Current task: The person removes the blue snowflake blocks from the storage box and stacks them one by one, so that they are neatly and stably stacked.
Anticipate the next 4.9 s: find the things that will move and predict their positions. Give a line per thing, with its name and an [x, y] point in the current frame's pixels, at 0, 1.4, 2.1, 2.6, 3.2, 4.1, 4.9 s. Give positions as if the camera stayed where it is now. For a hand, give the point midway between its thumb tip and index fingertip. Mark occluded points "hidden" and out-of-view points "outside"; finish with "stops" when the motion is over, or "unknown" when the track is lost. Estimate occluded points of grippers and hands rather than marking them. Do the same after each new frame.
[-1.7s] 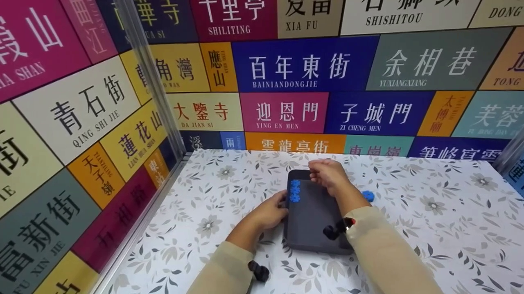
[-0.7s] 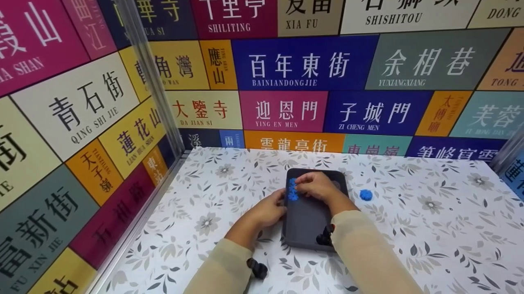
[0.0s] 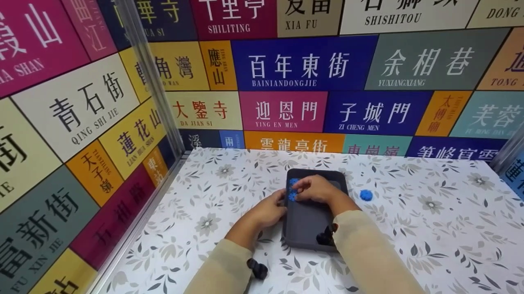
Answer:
blue snowflake block: [292, 197] [294, 196] [295, 194] [296, 184] [308, 166] [359, 173] [367, 190]
right hand: [300, 191] [301, 193] [300, 186] [303, 175] [315, 159] [366, 167] [373, 182]

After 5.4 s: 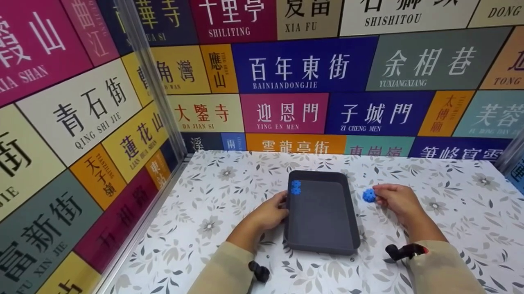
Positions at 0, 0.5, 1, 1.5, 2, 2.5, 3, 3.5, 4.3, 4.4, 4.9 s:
right hand: [375, 185] [377, 185] [370, 176] [349, 177] [330, 180] [314, 164] [309, 160] [307, 172] [302, 184] stops

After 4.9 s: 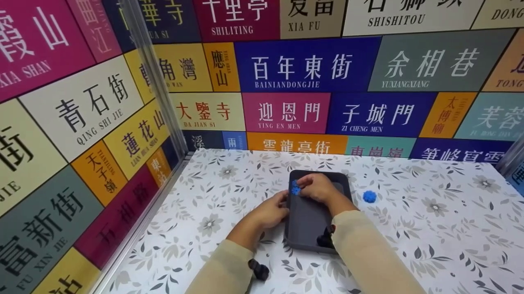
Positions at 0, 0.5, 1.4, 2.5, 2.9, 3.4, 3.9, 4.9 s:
blue snowflake block: [296, 190] [297, 190] [298, 179] [345, 164] [367, 173] [373, 190] [371, 194] [370, 195]
right hand: [303, 186] [304, 186] [306, 172] [352, 158] [375, 167] [380, 183] stops

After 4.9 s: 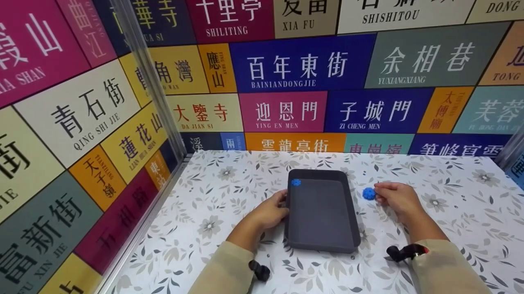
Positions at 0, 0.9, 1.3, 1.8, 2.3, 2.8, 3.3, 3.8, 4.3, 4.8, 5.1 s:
right hand: [378, 183] [359, 171] [341, 169] [318, 160] [304, 155] [307, 163] [301, 172] [302, 176] stops

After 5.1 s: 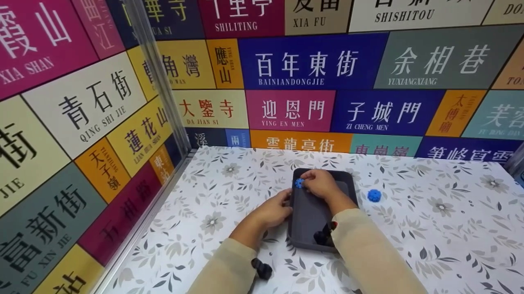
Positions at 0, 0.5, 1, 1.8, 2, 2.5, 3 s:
blue snowflake block: [299, 183] [305, 170] [321, 153] [374, 170] [378, 178] [378, 188] [376, 192]
right hand: [307, 177] [313, 164] [329, 147] [381, 164] [385, 171] [384, 180] [383, 183]

